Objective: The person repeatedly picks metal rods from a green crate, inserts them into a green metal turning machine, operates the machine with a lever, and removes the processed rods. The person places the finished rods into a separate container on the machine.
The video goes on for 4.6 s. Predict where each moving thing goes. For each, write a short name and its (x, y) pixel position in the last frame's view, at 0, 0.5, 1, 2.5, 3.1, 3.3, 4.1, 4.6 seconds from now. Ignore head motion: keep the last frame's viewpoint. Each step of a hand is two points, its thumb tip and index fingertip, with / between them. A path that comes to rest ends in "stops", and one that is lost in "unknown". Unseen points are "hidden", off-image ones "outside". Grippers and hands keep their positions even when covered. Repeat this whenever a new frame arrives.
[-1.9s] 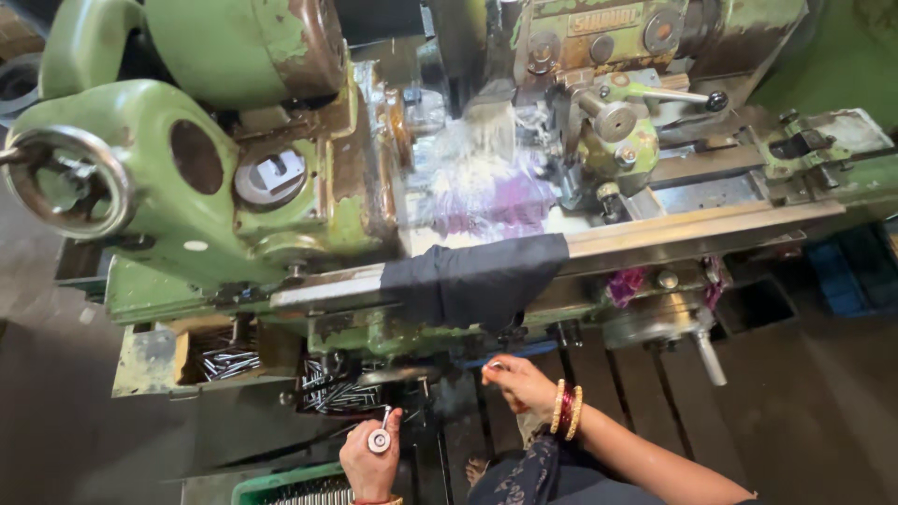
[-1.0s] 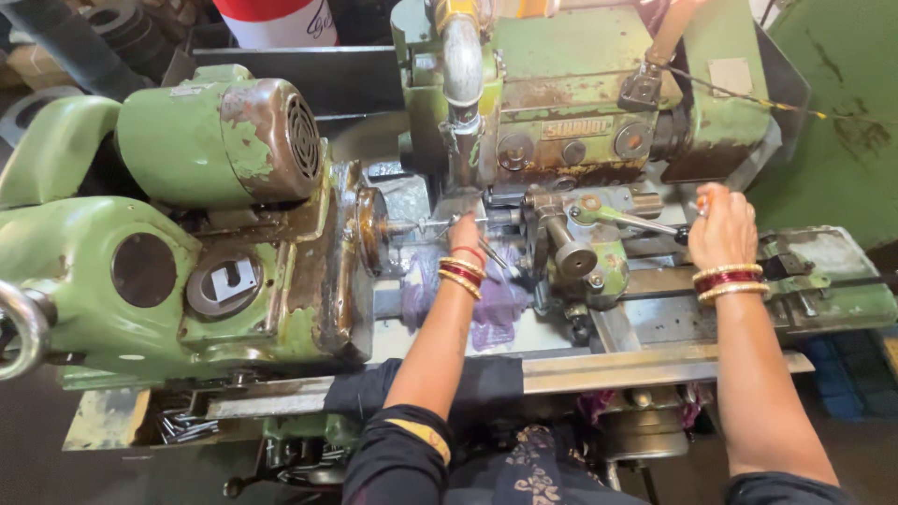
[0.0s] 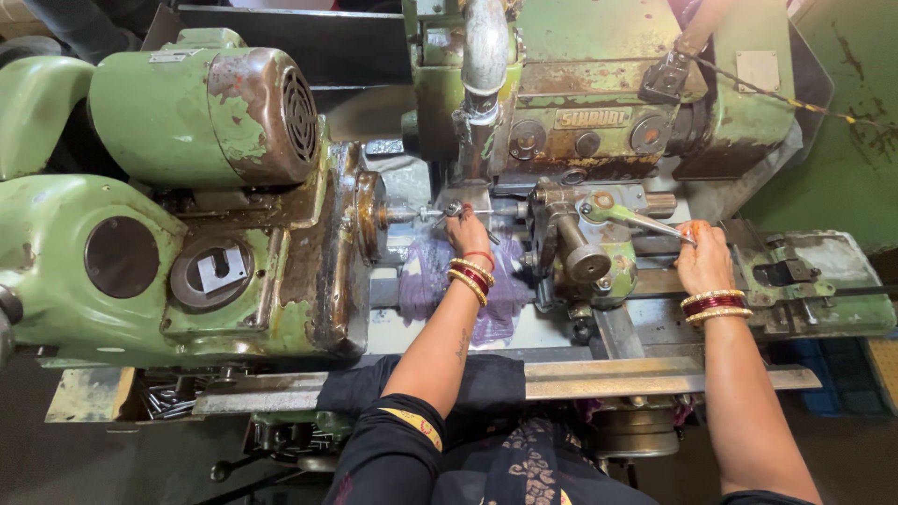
round metal drive dog clamp: (455, 209) (453, 208) (446, 207) (422, 215) (419, 226) (419, 226) hidden hidden
round metal drive dog clamp: (425, 213) (425, 213) (425, 213) hidden hidden (313, 333) outside outside
slim steel rod: (477, 212) (477, 212) (476, 211) (464, 233) (384, 296) (337, 333) outside outside
slim steel rod: (487, 233) (487, 232) (480, 231) (459, 214) (455, 222) (455, 222) hidden hidden
left hand: (465, 200)/(469, 207) (465, 202)/(467, 207) (454, 192)/(462, 202) (437, 195)/(441, 201) (487, 266)/(461, 232) (340, 348)/(310, 324) outside outside
right hand: (689, 236)/(681, 231) (690, 236)/(683, 232) (692, 235)/(684, 231) (801, 273)/(803, 239) (705, 384)/(709, 385) (653, 410)/(666, 396) outside outside

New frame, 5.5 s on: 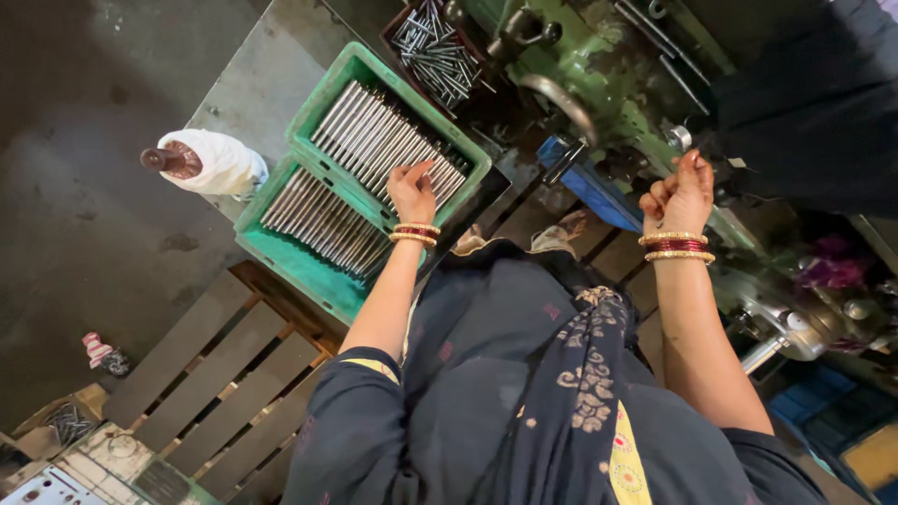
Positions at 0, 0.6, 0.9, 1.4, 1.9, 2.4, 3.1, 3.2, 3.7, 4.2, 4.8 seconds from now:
round metal drive dog clamp: (679, 139) (702, 161) (703, 161) (693, 168) (659, 168) (653, 157) (604, 105) (603, 108) (587, 117) (545, 158) (461, 157)
slim steel rod: hidden hidden hidden hidden hidden (360, 243) (555, 150) (558, 156) (537, 142) (510, 124) hidden
left hand: (424, 175)/(429, 158) (379, 257)/(386, 254) (393, 267)/(391, 267) (380, 245)/(386, 241) (378, 292)/(377, 281) (360, 243)/(354, 237) (594, 115)/(608, 79) (602, 121)/(615, 93) (591, 131)/(595, 102) (584, 162)/(560, 158) (494, 146)/(463, 154)
right hand: (697, 146)/(684, 162) (722, 168)/(705, 181) (724, 173)/(707, 184) (709, 178)/(692, 188) (679, 175)/(664, 184) (675, 164)/(659, 175) (624, 116)/(605, 131) (616, 121)/(598, 135) (605, 111)/(590, 132) (560, 147)/(549, 188) (652, 178)/(634, 186)

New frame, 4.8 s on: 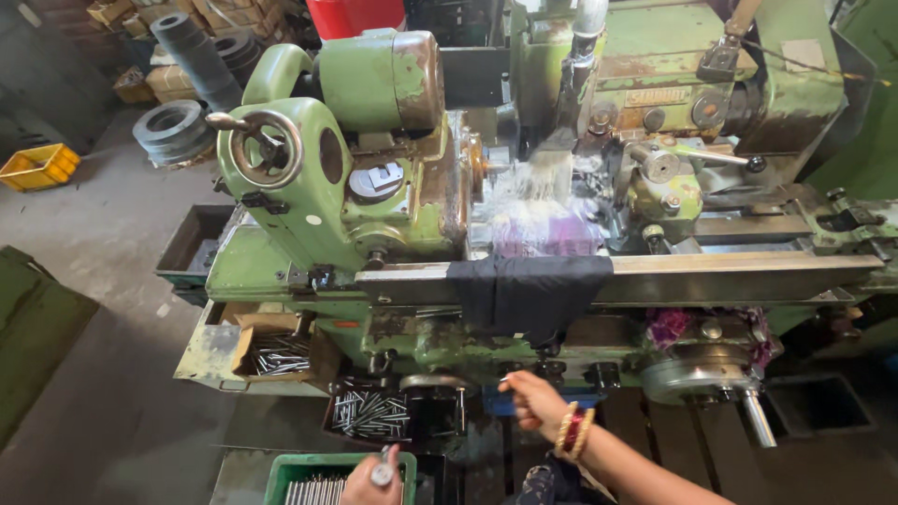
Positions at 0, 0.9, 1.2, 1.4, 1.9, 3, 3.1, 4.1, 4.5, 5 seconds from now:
steel tailstock lever with black ball knob: (713, 156) (713, 156) (713, 156) (713, 156) (713, 156) (704, 170) (706, 169) (707, 169) (704, 177) (710, 173)
round metal drive dog clamp: hidden hidden hidden hidden hidden (519, 173) (519, 173) (519, 173) (518, 176) (521, 196)
round metal drive dog clamp: (382, 474) (364, 503) (379, 487) (394, 471) (487, 335) (545, 153) (545, 154) (542, 156) (529, 155) (530, 173)
slim steel rod: hidden hidden hidden hidden (543, 152) (560, 171) (559, 172) (554, 175) (551, 182) (554, 211)
small metal hex key: (505, 380) (529, 377) (521, 383) (527, 384) (542, 326) hidden hidden hidden hidden hidden
left hand: (398, 446)/(382, 470) (377, 466)/outside (392, 459)/(381, 495) (408, 447)/(394, 481) (499, 329)/(477, 349) (549, 158)/(554, 164) (548, 159)/(554, 167) (546, 161)/(550, 169) (532, 152)/(538, 165) (533, 171)/(538, 182)
right hand: (512, 375)/(508, 389) (530, 375)/(529, 387) (525, 381)/(525, 393) (527, 384)/(528, 396) (552, 326)/(547, 338) (743, 178)/(741, 172) (744, 176)/(741, 171) (746, 185)/(744, 176) (739, 183)/(743, 190) (747, 175)/(753, 176)

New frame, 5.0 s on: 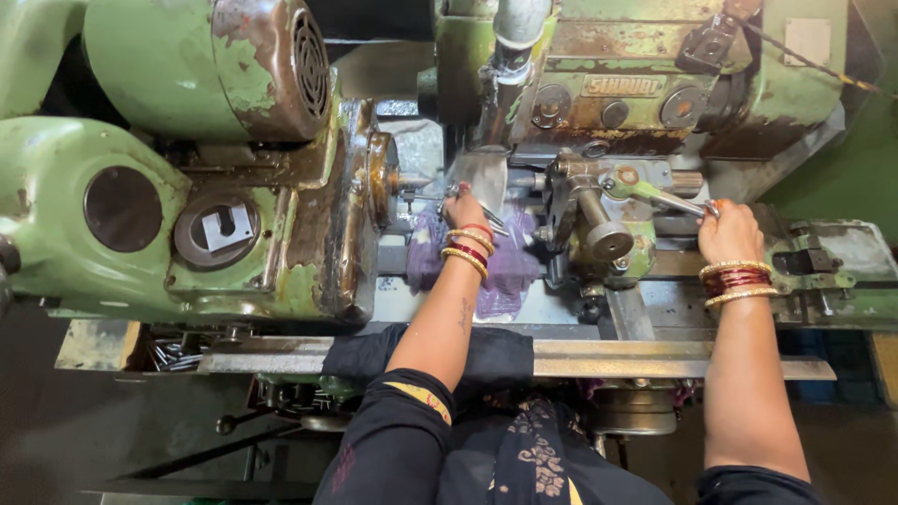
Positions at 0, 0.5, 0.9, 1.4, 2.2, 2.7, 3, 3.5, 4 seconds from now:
round metal drive dog clamp: (443, 208) hidden hidden hidden hidden hidden hidden (409, 271) (303, 464)
round metal drive dog clamp: (452, 191) (439, 183) (437, 182) (437, 184) (437, 186) (437, 185) (430, 183) (430, 183) hidden
slim steel rod: (484, 224) (483, 204) (479, 188) (476, 187) (468, 194) (474, 203) (527, 244) (433, 343) (302, 480)
slim steel rod: (488, 213) (471, 194) (473, 182) (469, 181) (469, 184) (475, 184) (471, 182) (471, 182) hidden
left hand: (460, 175)/(468, 186) (445, 170)/(458, 174) (441, 173)/(453, 168) (440, 173)/(449, 169) (432, 178)/(445, 174) (451, 180)/(455, 178) (521, 230)/(511, 231) (440, 271)/(410, 255) (314, 461)/(298, 454)
right hand: (707, 211)/(713, 209) (710, 212)/(710, 210) (705, 214)/(706, 218) (696, 242)/(696, 235) (696, 247)/(694, 240) (824, 257)/(829, 228) (839, 362)/(864, 363) (682, 375)/(688, 370) (385, 445)/(387, 450)

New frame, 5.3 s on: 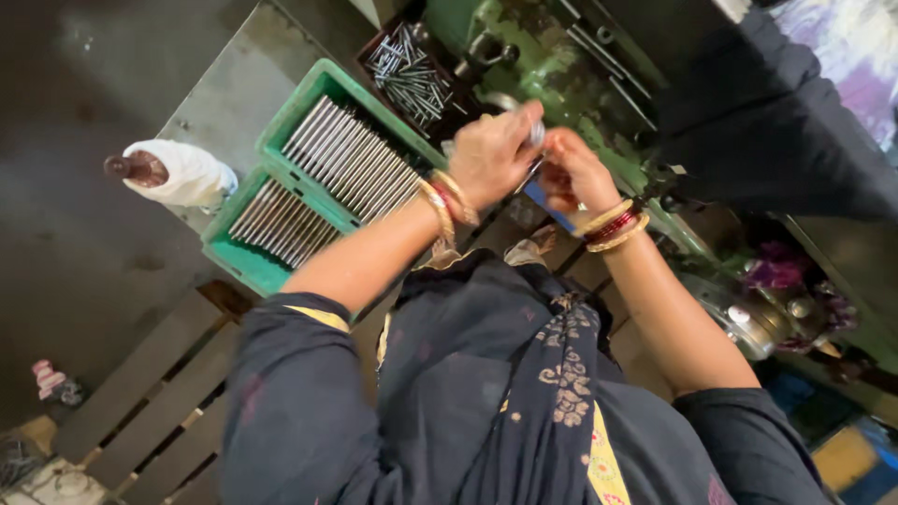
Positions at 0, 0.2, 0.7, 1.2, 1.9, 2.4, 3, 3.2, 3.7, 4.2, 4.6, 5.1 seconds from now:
round metal drive dog clamp: (535, 133) (523, 138) (640, 172) (674, 186) (659, 186) (651, 176) (551, 135) (516, 137) (521, 136) (519, 169) (468, 157) (408, 144)
slim steel rod: (528, 175) (520, 152) (394, 178) hidden hidden hidden hidden hidden hidden hidden hidden hidden
slim steel rod: hidden hidden hidden hidden hidden hidden (429, 148) (511, 167) (505, 190) (465, 152) (472, 144) hidden
small metal hex key: hidden (541, 134) hidden hidden hidden hidden hidden hidden (543, 144) (531, 194) (558, 181) (593, 164)
left hand: (544, 142)/(538, 117) (537, 157)/(518, 139) (388, 179)/(394, 165) (319, 249)/(320, 244) (369, 273)/(368, 274) (364, 282)/(371, 277) (435, 158)/(436, 135) (514, 161)/(519, 124) (527, 144)/(527, 131) (538, 170)/(514, 165) (526, 201)/(510, 191) (444, 119)/(425, 128)
right hand: (553, 140)/(550, 148) (557, 125)/(553, 128) (653, 181)/(643, 191) (686, 198)/(672, 207) (673, 199)/(660, 207) (666, 190)/(655, 200) (566, 151)/(560, 162) (536, 154)/(526, 170) (559, 141)/(554, 145) (536, 167)/(526, 199) (507, 197)/(506, 219) (605, 161)/(587, 172)

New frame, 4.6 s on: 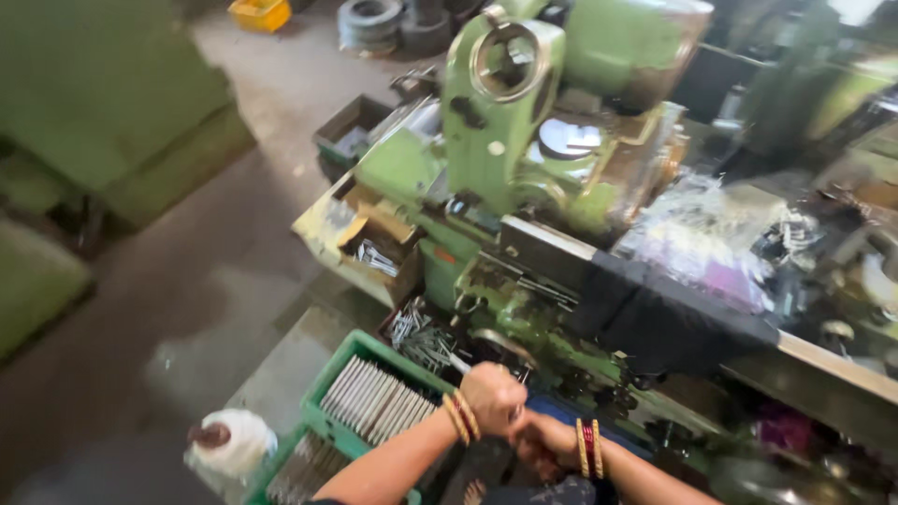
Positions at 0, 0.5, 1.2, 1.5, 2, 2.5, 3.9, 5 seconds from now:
round metal drive dog clamp: (472, 385) (424, 384) hidden hidden hidden hidden (731, 204) (711, 191)
slim steel rod: (470, 370) hidden hidden hidden hidden hidden (749, 253) (746, 211)
small metal hex key: (552, 391) (575, 372) (623, 384) (620, 384) (618, 382) (615, 398) hidden hidden
left hand: (524, 408)/(508, 402) (449, 360)/(436, 369) (441, 361)/(429, 370) (441, 363)/(427, 373) (446, 365)/(430, 375) (460, 375)/(442, 384) (749, 195)/(742, 202) (729, 171)/(725, 183)
right hand: (515, 414)/(520, 436) (584, 367)/(573, 379) (631, 386)/(619, 394) (628, 385)/(617, 393) (626, 383)/(615, 390) (623, 401)/(613, 409) outside outside

